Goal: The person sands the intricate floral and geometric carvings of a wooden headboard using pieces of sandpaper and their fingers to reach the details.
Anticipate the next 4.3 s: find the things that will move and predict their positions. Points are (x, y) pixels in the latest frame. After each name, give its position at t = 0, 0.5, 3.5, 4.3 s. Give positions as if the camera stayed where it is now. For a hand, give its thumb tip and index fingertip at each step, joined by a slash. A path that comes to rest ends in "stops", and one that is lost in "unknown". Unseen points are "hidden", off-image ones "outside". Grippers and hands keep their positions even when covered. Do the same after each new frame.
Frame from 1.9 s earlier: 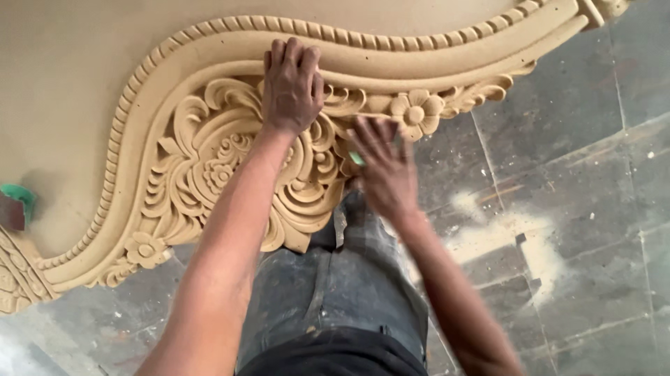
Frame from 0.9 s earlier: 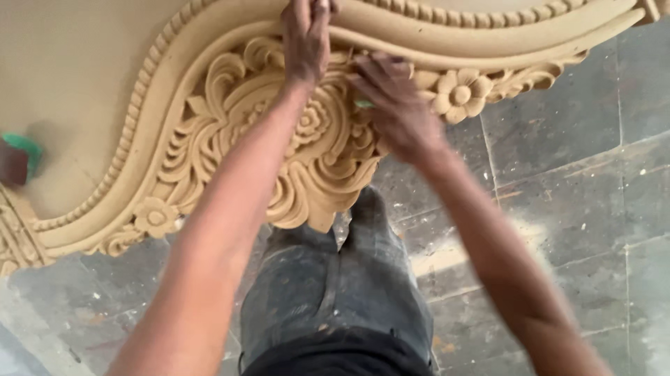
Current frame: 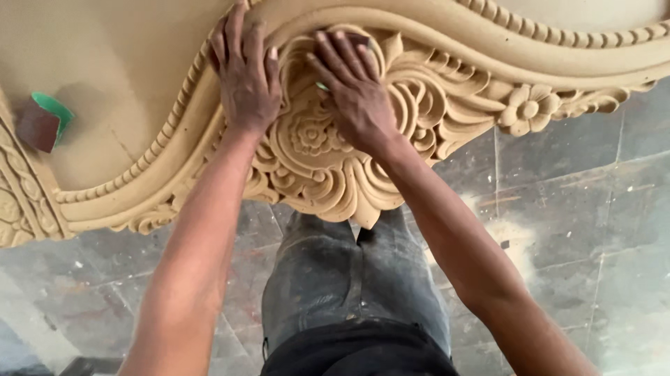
folded maroon sandpaper with green backing: (342, 56) (329, 56) (388, 155) (416, 165)
right hand: (339, 93)/(327, 58) (332, 103)/(315, 69) (372, 173)/(378, 140) (403, 165)/(404, 136)

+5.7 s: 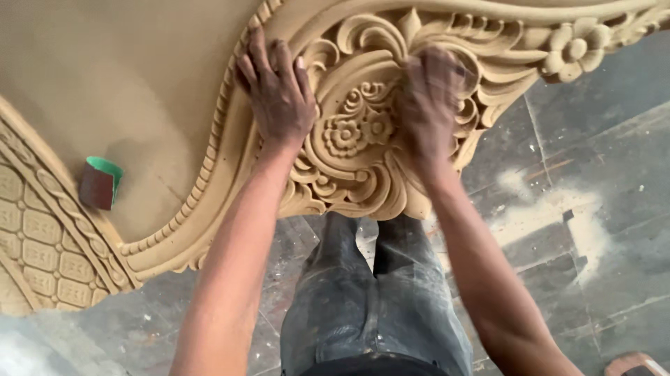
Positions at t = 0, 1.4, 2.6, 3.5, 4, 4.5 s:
folded maroon sandpaper with green backing: (438, 73) (359, 16) (293, 122) (257, 194) (282, 200) (271, 135)
left hand: (296, 63)/(278, 43) (220, 145)/(197, 121) (202, 145)/(189, 125) (175, 149)/(174, 128) (182, 146)/(177, 127) (210, 141)/(192, 123)
right hand: (410, 88)/(400, 52) (329, 66)/(306, 39) (296, 140)/(276, 106) (279, 195)/(243, 208) (296, 199)/(263, 193) (280, 161)/(258, 125)

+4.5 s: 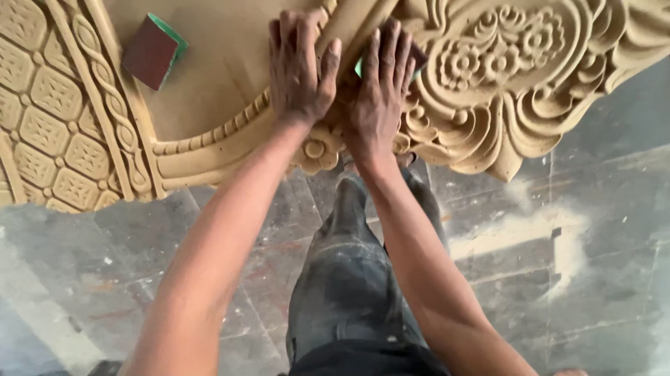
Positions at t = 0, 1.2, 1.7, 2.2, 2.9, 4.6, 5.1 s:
folded maroon sandpaper with green backing: (390, 60) (465, 153) (500, 148) (519, 123) (485, 147) (444, 120) (337, 119)
right hand: (382, 94)/(385, 41) (436, 164)/(431, 133) (478, 162)/(481, 130) (498, 140)/(478, 118) (464, 153)/(467, 130) (426, 132)/(439, 99) (332, 132)/(313, 105)

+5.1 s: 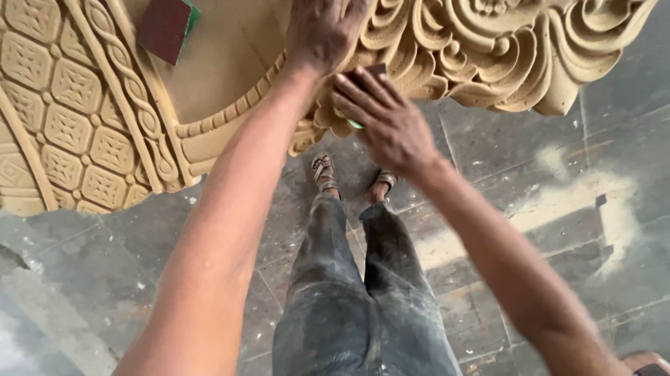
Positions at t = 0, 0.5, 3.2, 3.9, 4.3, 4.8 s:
folded maroon sandpaper with green backing: (364, 94) (376, 95) (295, 173) (259, 207) (354, 93) (387, 41)
right hand: (360, 109)/(340, 82) (385, 111)/(361, 100) (304, 168)/(283, 147) (277, 215)/(250, 192) (346, 119)/(326, 90) (378, 56)/(368, 11)

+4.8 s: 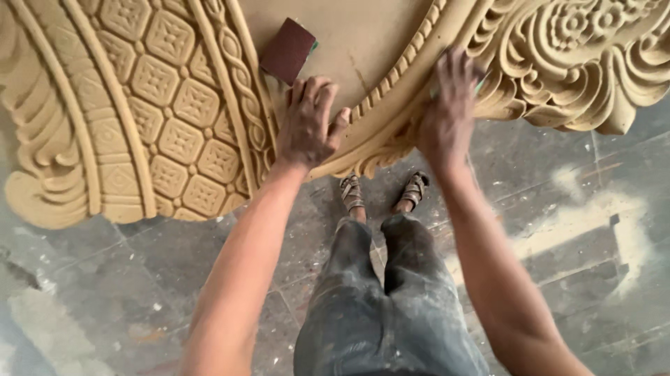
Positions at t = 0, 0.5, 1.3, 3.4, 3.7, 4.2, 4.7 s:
folded maroon sandpaper with green backing: (459, 77) outside (500, 31) (540, 91) (515, 102) (594, 112) (664, 113)
left hand: (347, 107)/(336, 86) (353, 108)/(349, 66) (362, 76)/(358, 46) (461, 10)/outside (444, 19)/outside (589, 118)/(609, 96) outside
right hand: (447, 89)/(445, 52) (501, 7)/outside (503, 39)/outside (527, 116)/(518, 76) (509, 119)/(507, 86) (589, 127)/(599, 104) outside

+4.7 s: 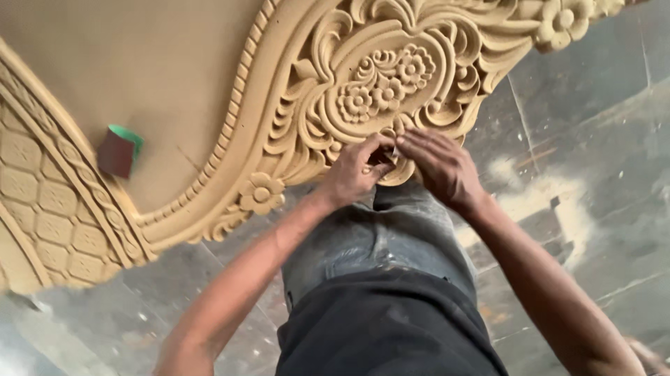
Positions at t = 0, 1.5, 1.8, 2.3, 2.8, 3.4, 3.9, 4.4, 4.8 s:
folded maroon sandpaper with green backing: (389, 154) (472, 116) (462, 122) (413, 142) (396, 143) (413, 145) (364, 115) (362, 112) (365, 99)
left hand: (396, 166)/(398, 146) (346, 125)/(341, 98) (342, 124)/(338, 99) (348, 121)/(338, 96) (351, 123)/(345, 94) (349, 122)/(342, 97) (339, 118)/(345, 95) (336, 110)/(340, 90) (343, 112)/(345, 94)
right hand: (409, 153)/(398, 141) (475, 123)/(469, 119) (465, 125)/(455, 128) (423, 136)/(406, 147) (408, 145)/(394, 148) (424, 153)/(407, 146) (371, 129)/(367, 108) (366, 129)/(367, 105) (366, 111)/(372, 89)

